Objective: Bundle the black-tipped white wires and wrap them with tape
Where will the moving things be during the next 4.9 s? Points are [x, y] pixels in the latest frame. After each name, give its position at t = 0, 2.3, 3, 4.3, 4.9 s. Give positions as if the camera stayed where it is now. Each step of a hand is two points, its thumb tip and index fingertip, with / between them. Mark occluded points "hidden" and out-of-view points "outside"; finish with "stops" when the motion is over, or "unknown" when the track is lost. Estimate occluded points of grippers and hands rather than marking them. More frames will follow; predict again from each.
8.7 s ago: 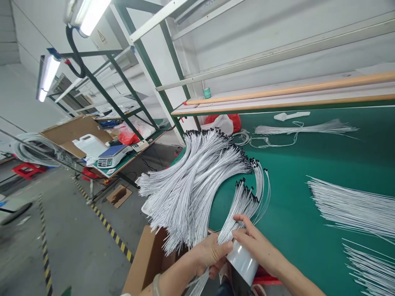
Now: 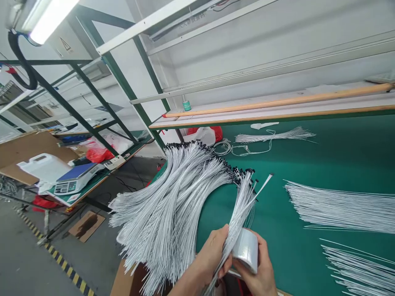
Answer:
roll of clear tape: [246, 250] [223, 247] [242, 274] [227, 255] [246, 283]
bundle of black-tipped white wires: [233, 230] [231, 221] [235, 254] hidden [235, 252]
left hand: [228, 222]/[237, 254] [229, 259]/[224, 242] [228, 250]/[227, 244] unknown
right hand: [235, 255]/[247, 233] [226, 261]/[222, 226] [233, 267]/[232, 257] [239, 261]/[229, 237] outside/[239, 259]

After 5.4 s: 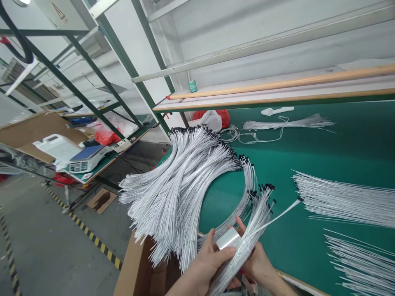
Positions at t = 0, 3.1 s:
roll of clear tape: [228, 241] [272, 255]
bundle of black-tipped white wires: [245, 245] [202, 225]
left hand: [235, 246]/[217, 230] [202, 242]/[202, 243]
right hand: [232, 257]/[236, 218] [265, 244]/[263, 234]

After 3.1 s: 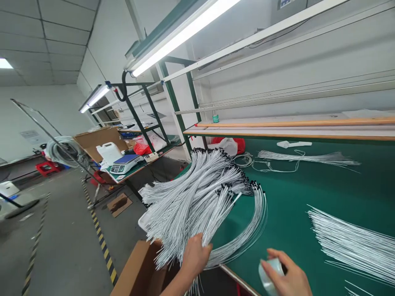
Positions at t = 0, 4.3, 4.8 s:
bundle of black-tipped white wires: [209, 229] [202, 170] [202, 172]
left hand: [206, 244]/[206, 247] [185, 166]/[183, 167] [187, 163]/[186, 164]
right hand: [265, 260]/[265, 254] [199, 169]/[208, 164] [200, 171]/[207, 165]

